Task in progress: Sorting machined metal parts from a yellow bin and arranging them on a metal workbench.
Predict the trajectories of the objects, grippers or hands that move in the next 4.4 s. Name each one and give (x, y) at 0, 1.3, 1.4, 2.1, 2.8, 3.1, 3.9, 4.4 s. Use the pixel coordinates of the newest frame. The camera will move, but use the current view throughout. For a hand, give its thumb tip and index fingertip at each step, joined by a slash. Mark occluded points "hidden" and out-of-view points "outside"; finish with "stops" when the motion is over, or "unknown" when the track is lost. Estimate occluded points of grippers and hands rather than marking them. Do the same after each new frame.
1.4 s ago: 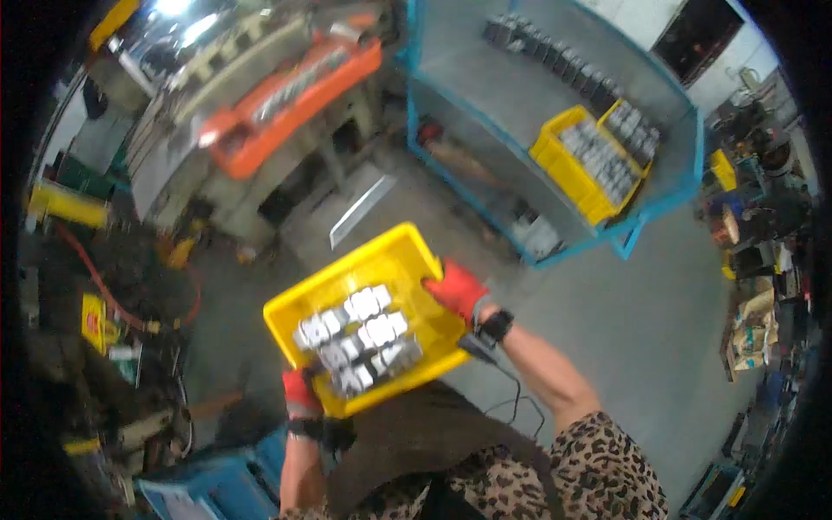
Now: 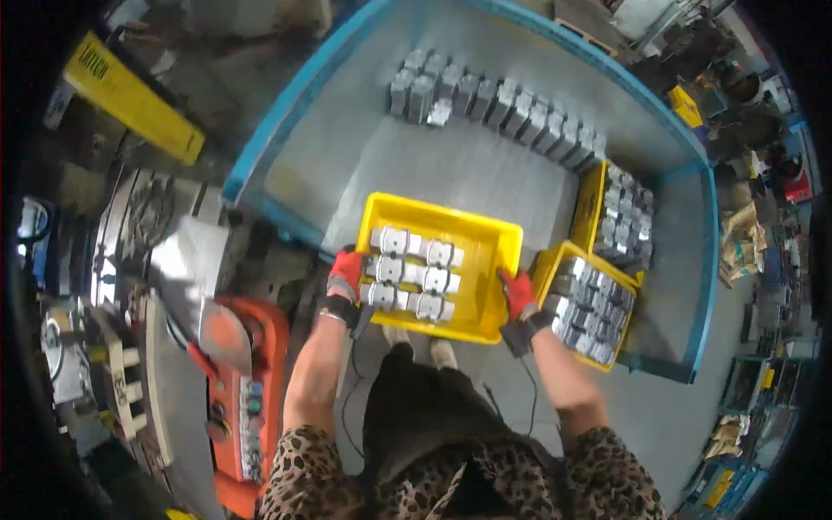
yellow plastic bin of metal parts: (435, 269) (438, 239) stops
stamped metal plate: (439, 113) (439, 113) (439, 113) (443, 111) (447, 114) (468, 93) (458, 83) (465, 76)
left hand: (371, 257)/(374, 258) (391, 197)/(389, 170) (390, 196)/(388, 170) (390, 203)/(385, 179) (390, 199)/(388, 177) stops
right hand: (508, 269)/(511, 266) (446, 121)/(448, 126) (445, 121)/(446, 127) (443, 119)/(449, 122) (451, 121)/(455, 124) (470, 102)/(473, 104) (470, 80)/(473, 82) (473, 81)/(475, 85)

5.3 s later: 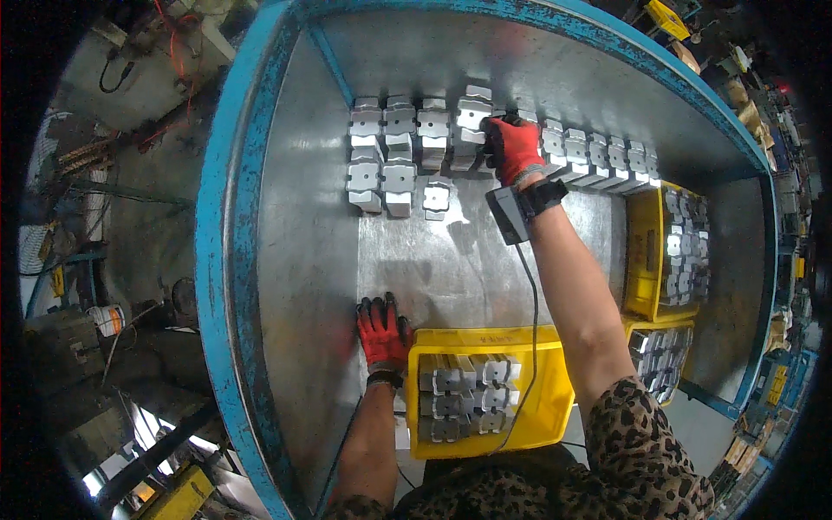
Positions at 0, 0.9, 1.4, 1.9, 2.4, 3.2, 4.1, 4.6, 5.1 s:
stamped metal plate: (473, 116) (492, 162) (469, 196) (461, 218) (375, 268) (404, 270) (399, 271) (401, 270) (394, 271)
stamped metal plate: (433, 122) (433, 122) (433, 122) (433, 122) (433, 122) (433, 122) (459, 126) (470, 130) (475, 243)
left hand: (406, 329)/(386, 300) (405, 328)/(387, 300) (404, 328)/(386, 302) (385, 302)/(378, 282) (369, 269)/(368, 263) (399, 276)/(388, 271) stops
right hand: (487, 114)/(485, 119) (507, 168)/(507, 166) (480, 199)/(481, 197) (475, 224)/(475, 219) (440, 211)/(442, 200) (423, 155)/(446, 132) (471, 128)/(471, 128) (485, 143)/(482, 140) (487, 264)/(490, 245)

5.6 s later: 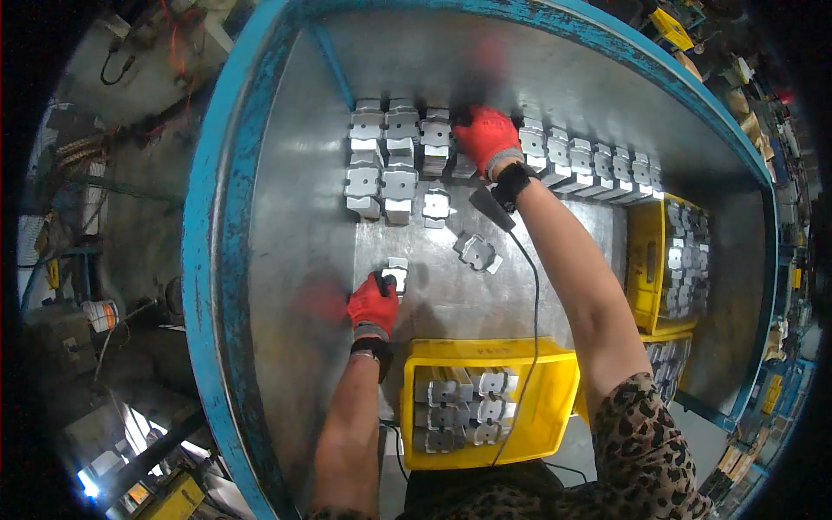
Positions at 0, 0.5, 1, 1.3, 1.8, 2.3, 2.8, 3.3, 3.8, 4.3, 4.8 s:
stamped metal plate: (435, 133) (435, 133) (439, 123) (438, 128) (441, 124) (448, 122) (461, 117) (504, 195) (484, 242) (478, 248) (474, 251)
right hand: (455, 128)/(467, 116) (451, 122)/(456, 117) (448, 118)/(458, 111) (449, 121)/(457, 117) (454, 117)/(463, 113) (461, 114)/(469, 113) (477, 112)/(481, 107) (515, 185)/(516, 180) (493, 234)/(495, 227) (486, 267)/(497, 227) (469, 278)/(485, 241)

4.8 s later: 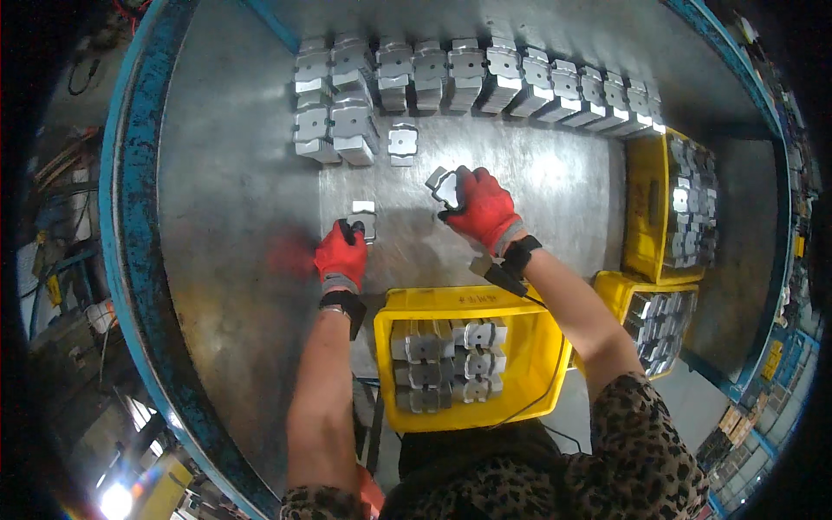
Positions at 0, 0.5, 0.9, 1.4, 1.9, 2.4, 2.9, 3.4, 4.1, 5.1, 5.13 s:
stamped metal plate: (449, 188) (450, 189) (450, 190) (450, 190) (450, 190) (452, 189) (470, 189) (467, 192) (494, 240) (486, 243) (485, 243)
stamped metal plate: (403, 142) (398, 142) (418, 141) (430, 133) (452, 154) stops
right hand: (446, 218)/(462, 177) (409, 161)/(411, 121) (434, 142)/(439, 125) (449, 150)/(447, 131) (487, 158)/(487, 138) (460, 216)/(473, 187) (467, 213)/(480, 180) (466, 213)/(472, 191) (499, 244)/(503, 215) (499, 242)/(490, 229) (500, 243)/(490, 229)

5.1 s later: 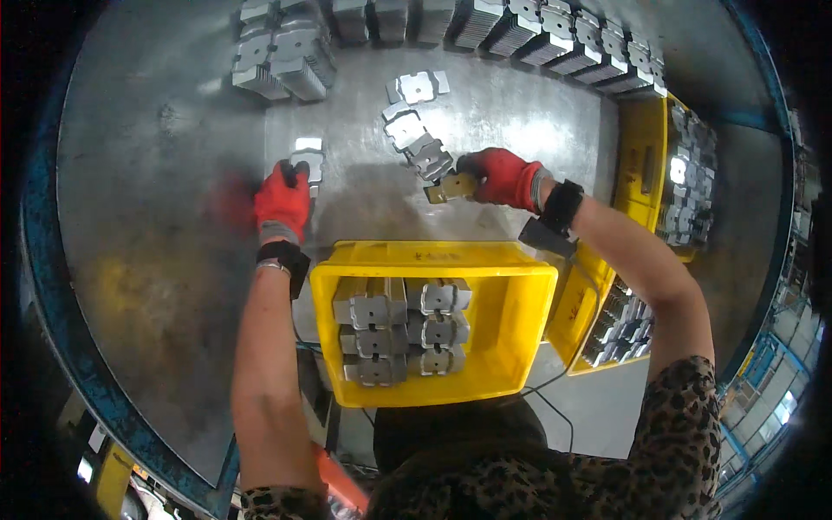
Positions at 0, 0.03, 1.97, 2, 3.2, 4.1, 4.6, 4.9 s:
stamped metal plate: (307, 165) (306, 167) (317, 164) (316, 165) (311, 171) (312, 167) (350, 168) (381, 160)
stamped metal plate: (406, 131) (406, 131) (406, 131) (406, 131) (406, 131) (406, 131) (403, 158) (383, 162)
stamped metal plate: (452, 187) (452, 187) (382, 135) (382, 135) (382, 135) hidden hidden hidden
stamped metal plate: (417, 88) (417, 88) (404, 98) (400, 100) (423, 106) (409, 149) (409, 155) hidden
left hand: (303, 169)/(290, 167) (302, 170)/(289, 168) (309, 171)/(296, 165) (308, 172)/(295, 166) (307, 173)/(293, 172) (302, 173)/(296, 177) (327, 174)/(334, 163) (363, 174)/(366, 158)
right hand: (471, 194)/(461, 178) (472, 194)/(462, 178) (421, 123)/(396, 102) (421, 123)/(395, 101) (454, 94)/(452, 105) (437, 179)/(433, 175) (425, 169)/(431, 139) (395, 150)/(389, 123)

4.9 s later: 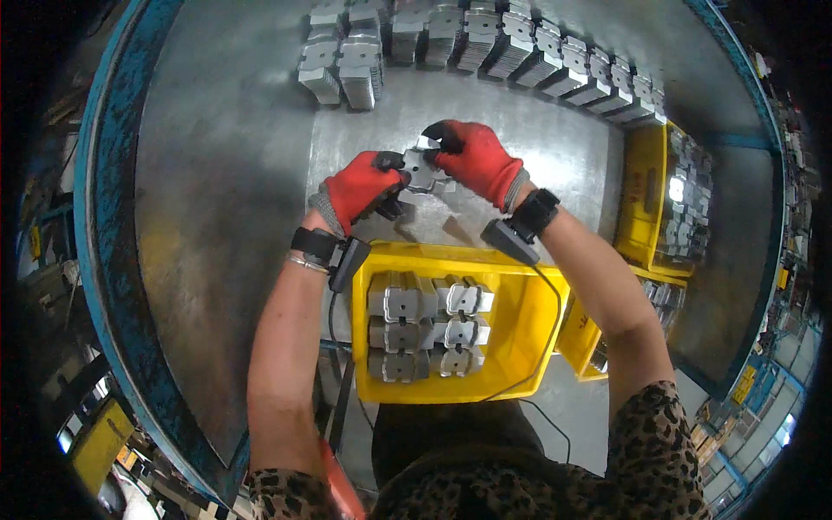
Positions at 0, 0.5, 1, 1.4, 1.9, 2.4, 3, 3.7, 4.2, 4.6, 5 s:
stamped metal plate: (417, 169) (439, 165) stops
stamped metal plate: (422, 169) (436, 166) stops
stamped metal plate: hidden (366, 2) (366, 2) (366, 2) (366, 2) (362, 4) (437, 19) (422, 21) (387, 66) (400, 78) (417, 76)
left hand: (404, 177)/(404, 165) (365, 158)/(358, 140) (378, 170)/(367, 141) (379, 170)/(367, 143) (378, 167)/(368, 143) (382, 168)/(372, 142) (381, 169)/(372, 145) (380, 172)/(369, 144) (374, 182)/(361, 151) stops
right hand: (432, 160)/(427, 136) (446, 159)/(437, 130) (434, 36)/(444, 8) (396, 4)/outside (382, 4)/outside (372, 8)/outside (447, 15)/(453, 4) (440, 20)/(442, 12) (404, 58)/(408, 45) (412, 77)/(416, 61) (428, 76)/(434, 58)

